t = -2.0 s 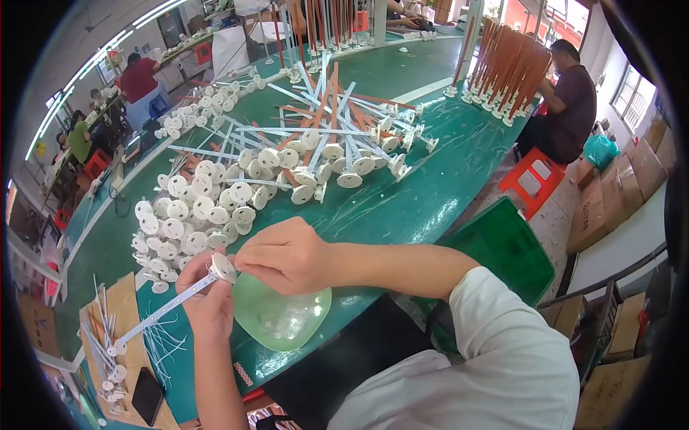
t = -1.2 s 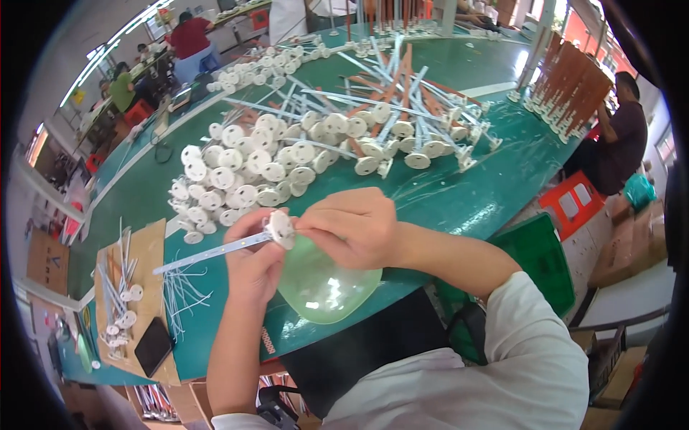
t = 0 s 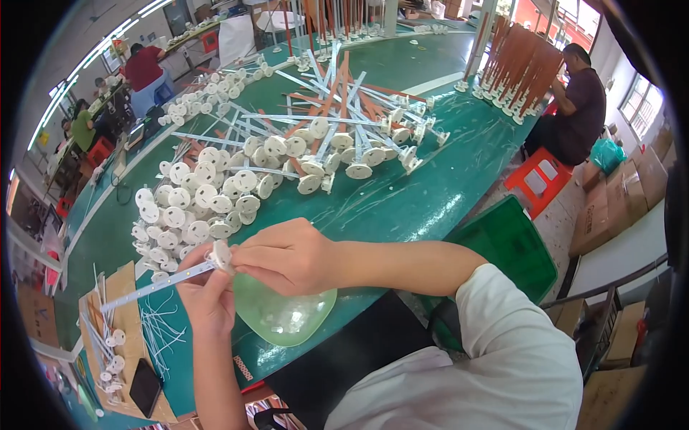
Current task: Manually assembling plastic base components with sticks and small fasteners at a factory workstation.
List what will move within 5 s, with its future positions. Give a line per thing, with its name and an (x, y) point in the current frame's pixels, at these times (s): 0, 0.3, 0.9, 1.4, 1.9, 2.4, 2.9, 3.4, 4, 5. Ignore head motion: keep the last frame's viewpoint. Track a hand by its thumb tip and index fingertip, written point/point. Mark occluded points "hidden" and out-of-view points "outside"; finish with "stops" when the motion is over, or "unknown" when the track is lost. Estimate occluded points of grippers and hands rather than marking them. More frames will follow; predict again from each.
LED stick with round white base: (175, 278) (180, 279) (113, 232) hidden hidden hidden hidden hidden hidden hidden
LED stick with round white base: hidden hidden hidden hidden hidden hidden hidden (198, 183) (182, 222) (194, 193)
left hand: (223, 273)/(209, 242) (225, 272)/(212, 243) (171, 245)/(169, 230) (105, 341)/(93, 343) (187, 246)/(185, 234) (224, 256)/(228, 252) (208, 241)/(220, 237) (240, 258)/(243, 230) (227, 270)/(228, 238) (241, 265)/(228, 257)
right hand: (248, 266)/(240, 261) (253, 261)/(246, 256) (254, 235)/(250, 230) (255, 244)/(255, 239) (255, 249)/(255, 246) (337, 120)/(334, 118) (377, 113)/(379, 105) (225, 233)/(232, 230) (246, 254)/(236, 251) (246, 253)/(239, 251)

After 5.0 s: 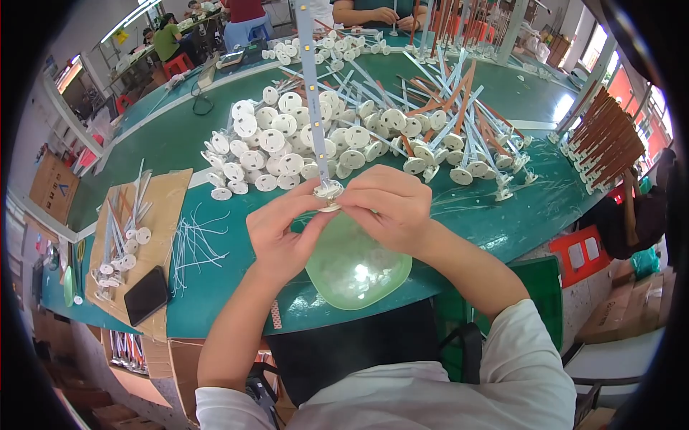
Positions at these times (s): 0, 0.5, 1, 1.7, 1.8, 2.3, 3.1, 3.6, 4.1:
LED stick with round white base: (317, 124) (315, 124) (321, 124) (323, 128) (320, 128) (324, 134) (294, 134) (241, 166) (248, 190)
left hand: (330, 212)/(322, 199) (323, 210)/(322, 195) (323, 208)/(323, 189) (322, 203)/(327, 193) (323, 201)/(327, 190) (322, 207)/(317, 190) (320, 201)/(325, 174) (309, 199)/(296, 168) (310, 204)/(296, 170)
right hand: (344, 202)/(344, 197) (346, 200)/(343, 189) (345, 202)/(345, 192) (346, 200)/(343, 188) (346, 196)/(343, 184) (340, 205)/(335, 196) (345, 195)/(339, 185) (359, 269)/(355, 264) (337, 211)/(333, 207)

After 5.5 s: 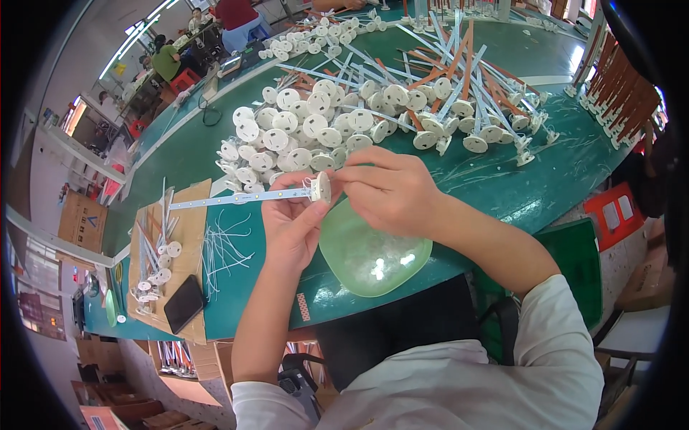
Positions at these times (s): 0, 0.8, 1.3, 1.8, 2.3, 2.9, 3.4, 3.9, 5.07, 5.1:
LED stick with round white base: (261, 196) (257, 195) (255, 194) (262, 205) (260, 209) (261, 202) (142, 170) hidden hidden hidden
left hand: (318, 204)/(308, 175) (316, 197)/(305, 172) (313, 195)/(301, 171) (331, 207)/(318, 165) (337, 215)/(318, 172) (332, 217)/(319, 177) (186, 193)/(187, 184) (140, 283)/(134, 283) (325, 174)/(305, 200) (328, 175)/(307, 199)
right hand: (357, 190)/(351, 186) (349, 188)/(338, 179) (349, 186)/(345, 179) (352, 192)/(348, 186) (364, 209)/(348, 194) (353, 207)/(347, 202) (353, 183)/(352, 175) (341, 199)/(341, 195) (366, 103)/(352, 85) (373, 105)/(364, 84)

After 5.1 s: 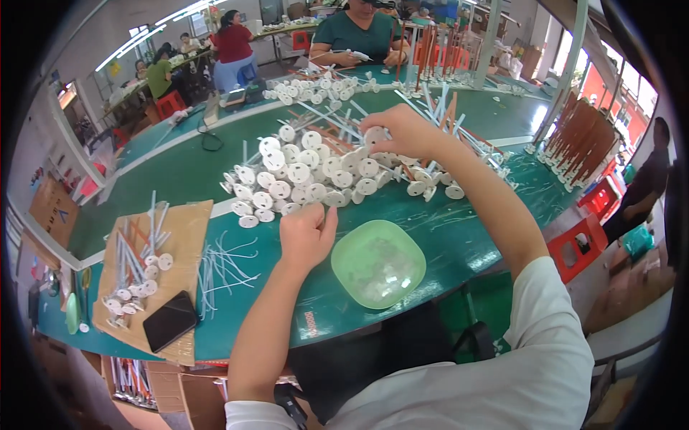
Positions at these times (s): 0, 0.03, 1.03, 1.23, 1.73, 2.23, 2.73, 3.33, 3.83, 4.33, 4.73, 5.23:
LED stick with round white base: (375, 139) (380, 139) (321, 181) (322, 181) (276, 172) (273, 193) (287, 193) (298, 194) (300, 196) (306, 208) (301, 207) (295, 208)
left hand: (335, 209)/(315, 229) (338, 209)/(318, 228) (353, 229)/(362, 214) (341, 224)/(358, 213) (323, 200)/(335, 193) (329, 208)/(327, 194) (324, 202)/(328, 191) (305, 198)/(323, 193) (312, 200)/(327, 189) (317, 212)/(323, 188) (316, 217)/(320, 190) (322, 213)/(322, 190)
right hand: (373, 154)/(364, 138) (380, 157)/(375, 138) (366, 222)/(363, 211) (361, 222)/(359, 213) (365, 220)/(363, 202) (379, 266)/(367, 265) (361, 246)/(356, 236) (381, 276)/(377, 274) (358, 232)/(356, 232) (358, 215)/(353, 207) (360, 219)/(360, 210) (366, 217)/(362, 209)

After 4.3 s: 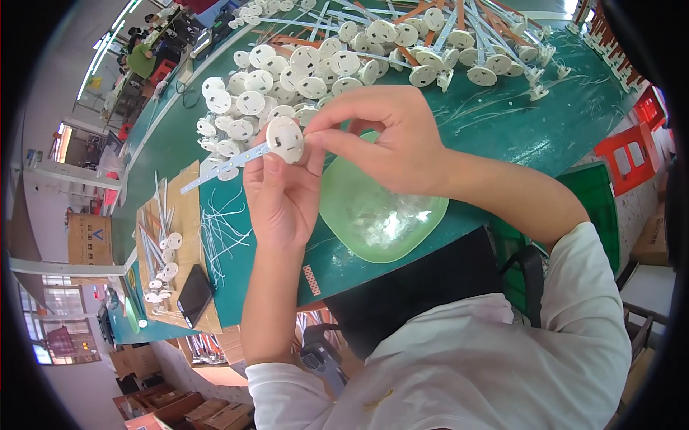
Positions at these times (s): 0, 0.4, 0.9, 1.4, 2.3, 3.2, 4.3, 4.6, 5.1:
LED stick with round white base: (245, 157) (238, 159) (243, 157) (229, 163) (229, 169) (227, 170) (253, 163) (258, 164) (232, 159)
left hand: (262, 156)/(273, 116) (261, 165)/(265, 122) (278, 151)/(277, 118) (272, 156)/(265, 120) (273, 160)/(265, 133) (296, 162)/(282, 131) (283, 178)/(279, 132) (300, 175)/(292, 140) (313, 171)/(299, 135)
right hand: (323, 141)/(311, 133) (333, 143)/(320, 135) (342, 137)/(329, 129) (345, 136)/(333, 126) (335, 151)/(335, 140) (326, 141)/(332, 128) (335, 159)/(328, 150) (340, 163)/(328, 155) (338, 159)/(328, 157)

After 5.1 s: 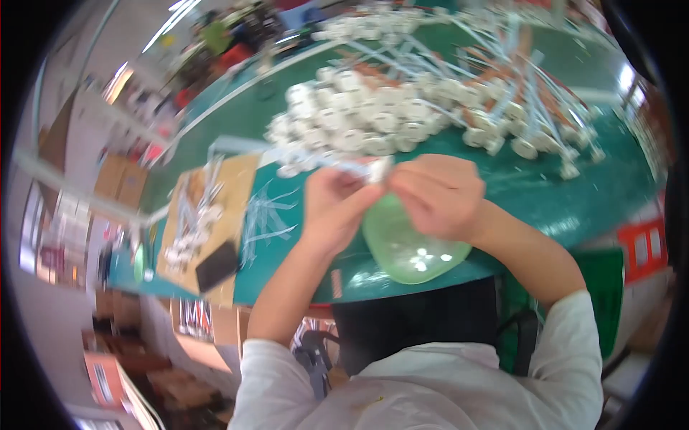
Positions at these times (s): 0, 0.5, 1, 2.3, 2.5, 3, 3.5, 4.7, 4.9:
LED stick with round white base: (314, 159) (146, 200) hidden hidden hidden hidden hidden hidden hidden
LED stick with round white base: hidden hidden hidden (372, 116) (380, 126) (360, 115) (334, 113) (353, 126) (351, 129)
left hand: (377, 190)/(372, 159) (179, 233)/(169, 237) (317, 121)/(322, 133) (389, 184)/(403, 169) (373, 178)/(395, 162) (372, 160)/(388, 143) (356, 148)/(366, 127) (371, 154)/(371, 142) (367, 154)/(369, 141)
right hand: (399, 188)/(394, 183) (387, 186)/(383, 180) (394, 160)/(389, 154) (409, 181)/(395, 170) (407, 180)/(401, 169) (399, 175)/(401, 146) (425, 139)/(423, 134) (426, 241)/(412, 231) (417, 231)/(410, 223)

